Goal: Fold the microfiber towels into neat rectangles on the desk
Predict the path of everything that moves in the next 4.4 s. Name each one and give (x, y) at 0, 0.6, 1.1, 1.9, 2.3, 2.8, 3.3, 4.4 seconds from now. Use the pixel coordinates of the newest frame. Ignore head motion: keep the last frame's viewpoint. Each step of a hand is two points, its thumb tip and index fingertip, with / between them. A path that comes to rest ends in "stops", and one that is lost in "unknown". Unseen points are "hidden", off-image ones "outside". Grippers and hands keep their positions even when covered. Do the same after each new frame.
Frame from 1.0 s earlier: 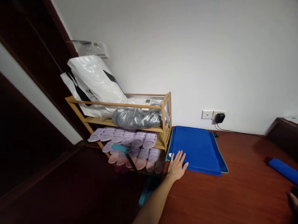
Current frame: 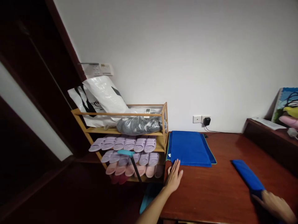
blue microfiber towel: (241, 174) (236, 198) (231, 193) (196, 200) (196, 208) (197, 203) (206, 201) (206, 200)
left hand: (181, 171)/(180, 160) (180, 186)/(181, 175) (179, 185)/(179, 175) (185, 187)/(188, 184) (190, 198)/(189, 190) (188, 212)/(193, 191) (193, 219)/(190, 193) (176, 205)/(177, 183)

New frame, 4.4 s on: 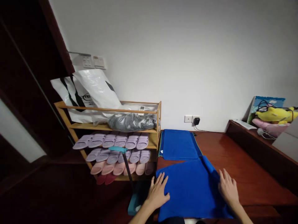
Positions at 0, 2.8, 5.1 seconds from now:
blue microfiber towel: (193, 190) (203, 188) (205, 185)
left hand: (167, 196)/(169, 177) (167, 187)/(167, 173) (153, 161)/(150, 164)
right hand: (221, 182)/(219, 172) (241, 175)/(237, 172) unknown

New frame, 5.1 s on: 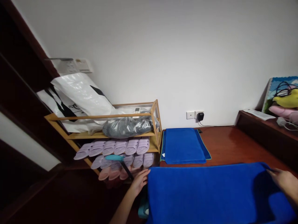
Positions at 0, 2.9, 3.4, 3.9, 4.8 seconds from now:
blue microfiber towel: (214, 194) (215, 187) (213, 183) (229, 199) (197, 196)
left hand: (152, 169)/(150, 171) (189, 161)/(191, 162) (204, 155)/(204, 153) (199, 145)/(198, 142) (151, 157)/(151, 154)

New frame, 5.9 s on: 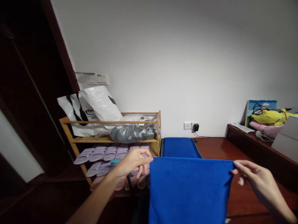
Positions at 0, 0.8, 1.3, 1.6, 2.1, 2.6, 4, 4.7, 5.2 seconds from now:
blue microfiber towel: (190, 189) (184, 187) (183, 181) (183, 179) (183, 191) (183, 199) (185, 200) (186, 185) (186, 177)
stack of folded blue towels: (180, 147) (180, 147) (180, 147) (180, 147) (181, 151) (181, 160) (180, 153) stops
left hand: (155, 159)/(151, 162) (165, 151)/(165, 153) (169, 154)/(168, 151) (176, 174)/(175, 164) (176, 186)/(175, 174) (167, 199)/(169, 187) unknown
right hand: (236, 165)/(232, 164) (202, 157)/(202, 157) (192, 158)/(193, 154) (188, 168)/(190, 160) (190, 179)/(192, 169) (201, 194)/(200, 181) (204, 180)/(205, 185) (217, 163)/(216, 162) (209, 150)/(208, 151)

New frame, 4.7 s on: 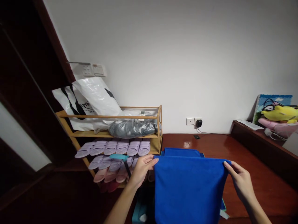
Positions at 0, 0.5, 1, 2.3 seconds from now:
blue microfiber towel: (189, 190) (188, 179) (185, 176) (184, 189)
left hand: (159, 159)/(157, 162) (164, 147)/(162, 150) (167, 144)/(164, 146) (177, 173)/(176, 163)
right hand: (224, 165)/(222, 163) (214, 150)/(212, 150) (204, 145)/(206, 151) (191, 170)/(193, 162)

